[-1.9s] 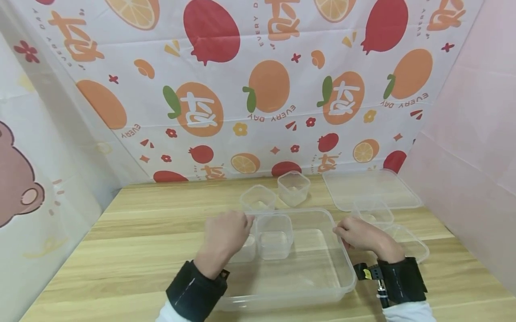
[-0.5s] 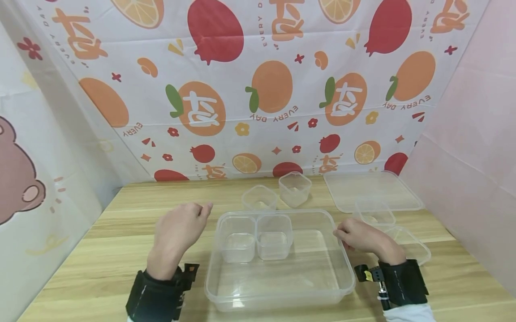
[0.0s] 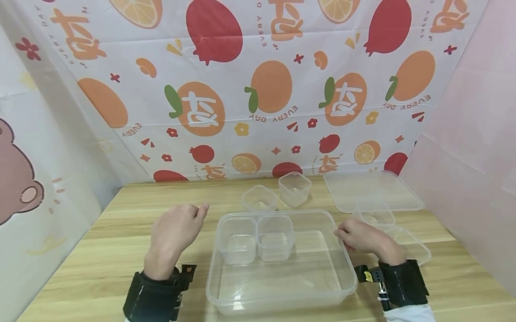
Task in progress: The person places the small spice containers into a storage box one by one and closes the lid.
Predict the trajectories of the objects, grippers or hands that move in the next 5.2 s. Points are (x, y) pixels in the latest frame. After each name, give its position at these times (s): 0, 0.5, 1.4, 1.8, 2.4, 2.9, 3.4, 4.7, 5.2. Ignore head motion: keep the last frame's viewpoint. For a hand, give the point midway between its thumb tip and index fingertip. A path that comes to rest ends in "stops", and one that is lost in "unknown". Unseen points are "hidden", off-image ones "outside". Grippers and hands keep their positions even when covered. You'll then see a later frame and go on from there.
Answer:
left hand: (188, 220) (193, 222) (197, 224) (196, 218) (199, 207) (208, 203) (216, 203) (226, 201) (228, 200)

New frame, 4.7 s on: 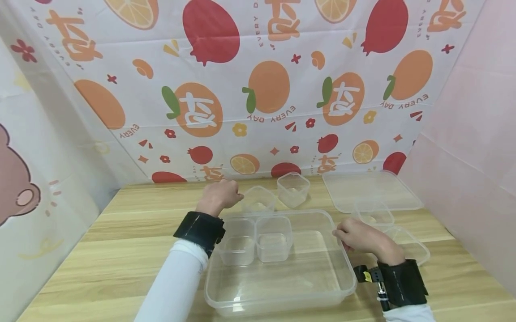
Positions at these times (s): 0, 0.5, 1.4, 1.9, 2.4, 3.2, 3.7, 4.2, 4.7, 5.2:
small clear square container: (258, 202) (258, 202) (258, 202) (258, 202) (258, 202) (258, 201) (256, 196) (257, 195) (256, 191) (256, 188)
left hand: (224, 201) (226, 201) (226, 202) (225, 202) (225, 202) (225, 203) (225, 198) (225, 196) (225, 191) (223, 189)

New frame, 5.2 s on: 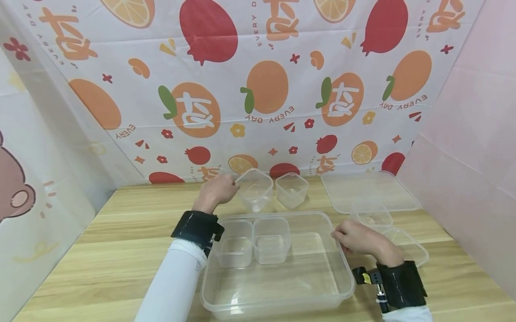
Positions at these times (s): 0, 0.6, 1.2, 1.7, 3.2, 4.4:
small clear square container: (255, 190) (259, 190) (264, 188) (268, 188) (282, 196) (293, 201)
left hand: (221, 191) (225, 189) (228, 188) (232, 188) (246, 194) (259, 196)

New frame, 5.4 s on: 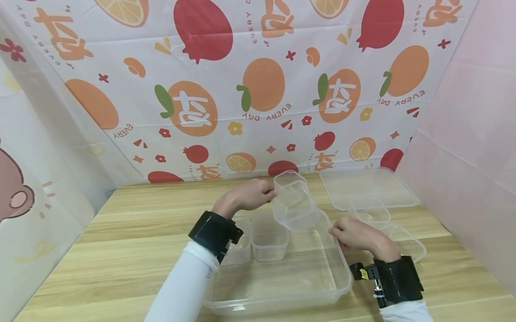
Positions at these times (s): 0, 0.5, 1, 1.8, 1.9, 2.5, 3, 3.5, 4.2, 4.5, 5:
small clear square container: (294, 206) (297, 211) (299, 212) (302, 218) (302, 218) (305, 223) (308, 225) (308, 229) (307, 232) stops
left hand: (260, 200) (263, 204) (264, 206) (268, 209) (269, 209) (272, 213) (275, 214) (277, 215) stops

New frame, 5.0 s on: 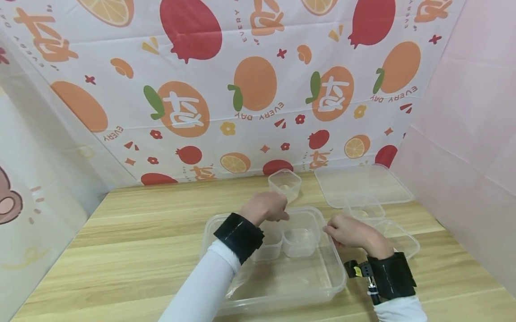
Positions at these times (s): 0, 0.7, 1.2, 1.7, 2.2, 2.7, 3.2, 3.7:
left hand: (271, 219) (238, 214) (208, 219) (185, 229) (190, 231) stops
right hand: (316, 237) (316, 237) (316, 237) (315, 237) (316, 238) (314, 238) (324, 221) (346, 218)

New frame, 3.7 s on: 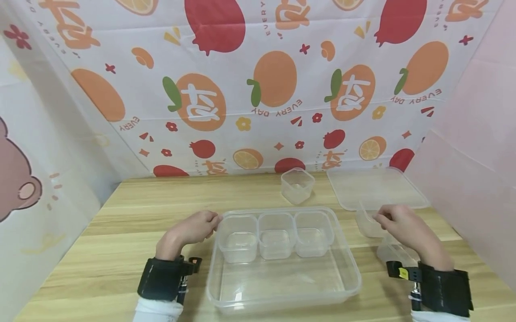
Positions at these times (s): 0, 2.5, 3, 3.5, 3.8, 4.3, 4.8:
clear rectangular container: (399, 253) hidden hidden hidden (390, 231) (384, 224) (371, 214)

